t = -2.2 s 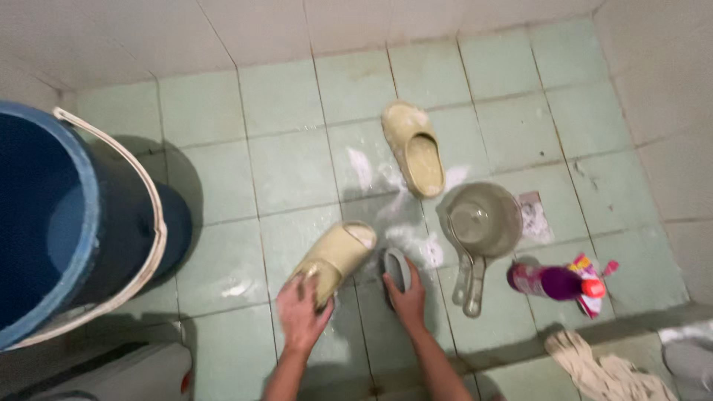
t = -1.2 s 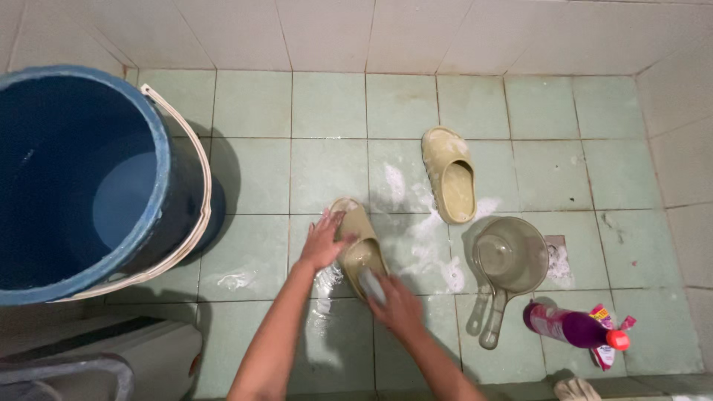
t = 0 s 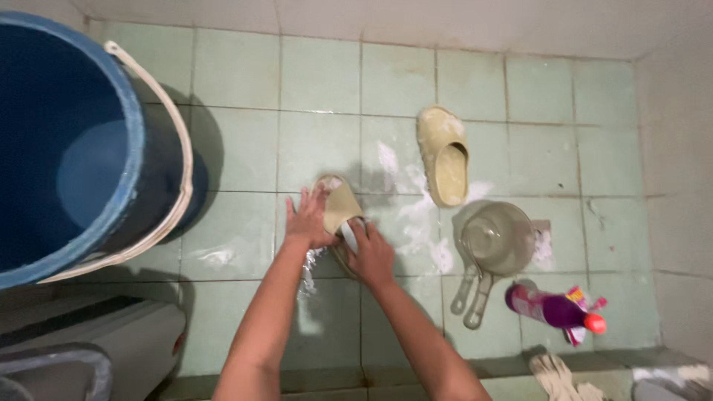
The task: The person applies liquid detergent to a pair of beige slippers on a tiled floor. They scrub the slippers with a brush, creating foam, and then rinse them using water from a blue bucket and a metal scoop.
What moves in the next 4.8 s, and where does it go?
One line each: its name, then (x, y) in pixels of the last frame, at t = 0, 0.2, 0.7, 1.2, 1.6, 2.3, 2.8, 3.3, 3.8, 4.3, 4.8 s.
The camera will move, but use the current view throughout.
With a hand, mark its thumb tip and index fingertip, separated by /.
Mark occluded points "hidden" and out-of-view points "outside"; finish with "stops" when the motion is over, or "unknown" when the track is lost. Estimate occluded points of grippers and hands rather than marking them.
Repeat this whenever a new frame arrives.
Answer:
beige slipper: (341, 218) (346, 227) (349, 228) (347, 225) (350, 226) (375, 240) (364, 230) (357, 232) (370, 230) (374, 237) (378, 240)
grey scrub brush: (351, 235) (373, 271) (368, 268) (352, 270) (355, 272) (380, 281) (337, 276) (391, 231) (397, 235) (347, 277) (371, 259)
left hand: (337, 246)/(325, 190) (337, 249)/(324, 191) (342, 248)/(324, 191) (339, 247)/(325, 188) (340, 245)/(328, 189) (362, 247)/(336, 255) (336, 263)/(337, 249) (342, 266)/(336, 254) (337, 266)/(338, 255) (342, 280)/(334, 271) (353, 282)/(348, 273)
right hand: (354, 250)/(355, 223) (377, 291)/(371, 260) (360, 281)/(371, 258) (346, 283)/(361, 262) (347, 276)/(360, 261) (369, 291)/(388, 275) (341, 284)/(358, 261) (378, 237)/(406, 227) (383, 250)/(394, 236) (347, 289)/(360, 263) (362, 275)/(382, 252)

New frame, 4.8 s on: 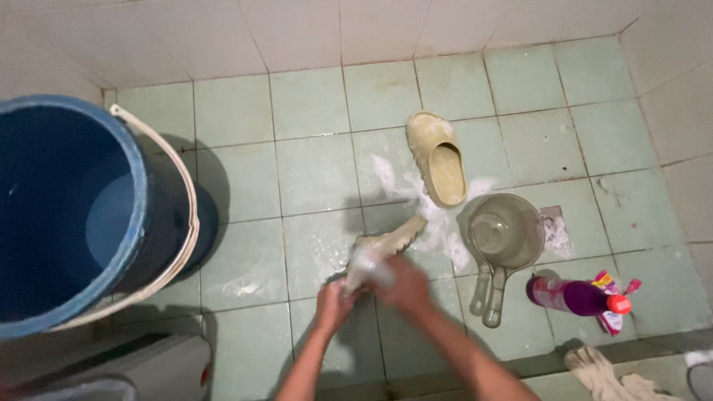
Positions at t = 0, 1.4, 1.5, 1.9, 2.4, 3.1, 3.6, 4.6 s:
beige slipper: (381, 250) (386, 237) (396, 224) (358, 228) (375, 241) (362, 237) (365, 269) (365, 281)
grey scrub brush: (374, 267) (486, 248) (485, 243) (406, 242) (428, 225) (357, 288) (423, 257) (383, 277)
left hand: (362, 293)/(356, 285) (414, 235)/(409, 207) (407, 241)/(410, 216) (384, 248)/(380, 227) (389, 260)/(388, 231) (343, 270)/(338, 249) (351, 300)/(347, 282) (343, 306)/(346, 290)
right hand: (368, 284)/(384, 260) (474, 255)/(491, 240) (471, 251)/(486, 239) (399, 253)/(420, 224) (423, 232)/(432, 220) (349, 299)/(366, 257) (407, 262)/(421, 241) (375, 282)/(392, 261)

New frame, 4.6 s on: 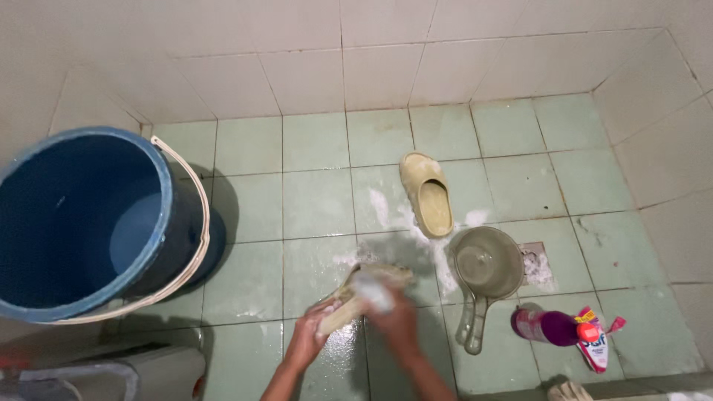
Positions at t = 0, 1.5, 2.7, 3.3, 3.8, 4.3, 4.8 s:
beige slipper: (356, 296) (334, 258) (337, 248) (295, 250) (316, 244) (303, 257) (295, 266)
grey scrub brush: (374, 294) (365, 272) (363, 269) (313, 255) (331, 254) (326, 271) (313, 269)
left hand: (334, 319)/(338, 302) (353, 275)/(343, 230) (340, 252)/(352, 215) (293, 261)/(299, 216) (323, 238)/(320, 210) (302, 268)/(308, 223) (294, 271)/(293, 229)
right hand: (367, 298)/(384, 279) (377, 287)/(365, 261) (373, 278)/(378, 256) (319, 263)/(323, 253) (332, 258)/(329, 247) (321, 276)/(335, 263) (316, 277)/(314, 267)

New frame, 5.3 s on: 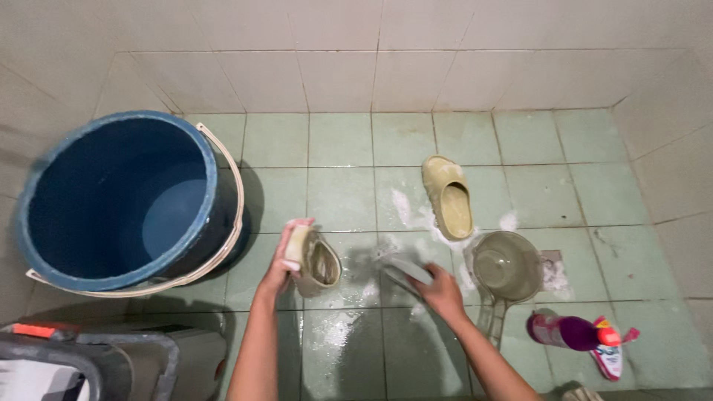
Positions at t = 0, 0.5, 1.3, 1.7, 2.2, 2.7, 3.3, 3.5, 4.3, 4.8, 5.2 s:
beige slipper: (312, 261) (286, 266) (348, 248) (339, 257) (339, 263) (354, 256) (357, 249) (362, 260) (374, 243) (369, 242) (371, 236)
grey scrub brush: (405, 274) (391, 291) (408, 268) (369, 226) (358, 235) (362, 251) (341, 278) (356, 241) (383, 243) (367, 220) (383, 245)
left hand: (299, 262)/(305, 219) (264, 273)/(264, 238) (318, 278)/(329, 273) (338, 291)/(313, 275) (338, 295)/(331, 281) (342, 302)/(335, 282) (341, 294)/(339, 277) (343, 285)/(340, 265) (363, 241)/(341, 246) (380, 270)/(355, 226) (371, 263)/(353, 224)
right hand: (410, 279)/(422, 273) (402, 289)/(398, 284) (403, 277)/(420, 253) (366, 237)/(377, 208) (364, 260)/(365, 233) (367, 271)/(373, 251) (341, 289)/(345, 262) (354, 253)/(368, 227) (379, 252)/(393, 236) (360, 222)/(374, 205) (380, 259)/(385, 234)

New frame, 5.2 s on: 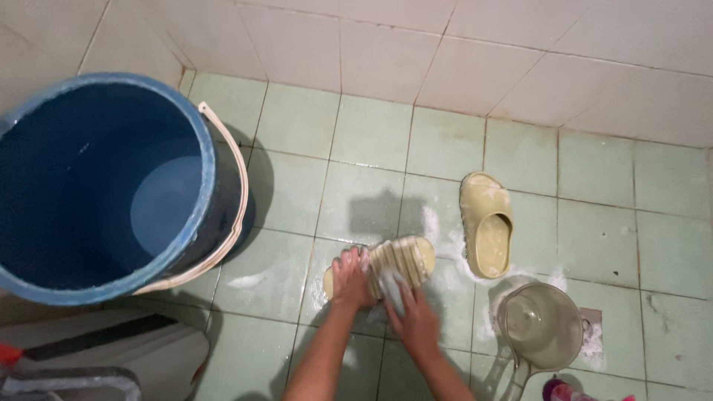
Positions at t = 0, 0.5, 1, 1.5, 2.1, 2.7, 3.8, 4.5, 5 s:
beige slipper: (381, 268) (379, 266) (386, 270) (388, 273) (389, 272) (390, 271) (393, 268) (396, 266) (398, 272)
grey scrub brush: (393, 290) (392, 278) (403, 291) (414, 293) (411, 250) (420, 234) (458, 273) (437, 236) (420, 245)
left hand: (375, 300)/(363, 250) (369, 295)/(366, 248) (377, 298)/(371, 249) (377, 296)/(373, 247) (376, 285)/(377, 248) (377, 272)/(376, 246) (378, 280)/(380, 248) (381, 283)/(382, 255) (383, 284)/(383, 252)
right hand: (388, 304)/(398, 277) (384, 292)/(400, 270) (394, 300)/(409, 280) (405, 302)/(421, 281) (402, 258)/(423, 239) (410, 247)/(431, 228) (447, 276)/(460, 266) (425, 247)/(447, 232) (410, 258)/(429, 243)

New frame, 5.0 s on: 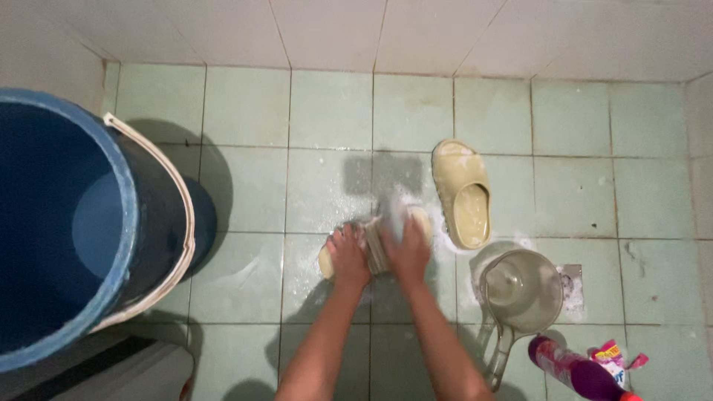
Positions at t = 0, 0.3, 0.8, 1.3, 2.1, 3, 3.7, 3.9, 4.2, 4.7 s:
beige slipper: (375, 245) (376, 238) (385, 235) (391, 224) (334, 285) (341, 271) (346, 273) (344, 268) (346, 265) (342, 270)
grey scrub brush: (394, 216) (402, 228) (394, 256) (395, 277) (389, 303) (370, 293) (376, 266) (395, 255) (393, 266) (380, 238)
left hand: (362, 259)/(358, 227) (365, 252)/(360, 228) (358, 279)/(342, 237) (373, 243)/(362, 245) (368, 295)/(372, 259) (348, 296)/(331, 241) (355, 300)/(335, 244) stops
right hand: (385, 231)/(403, 213) (398, 240)/(414, 220) (387, 265)/(399, 239) (384, 287)/(400, 258) (380, 315)/(398, 287) (359, 299)/(375, 272) (367, 278)/(383, 253) (385, 262)/(403, 251) (382, 275)/(399, 255) (367, 257)/(386, 237)

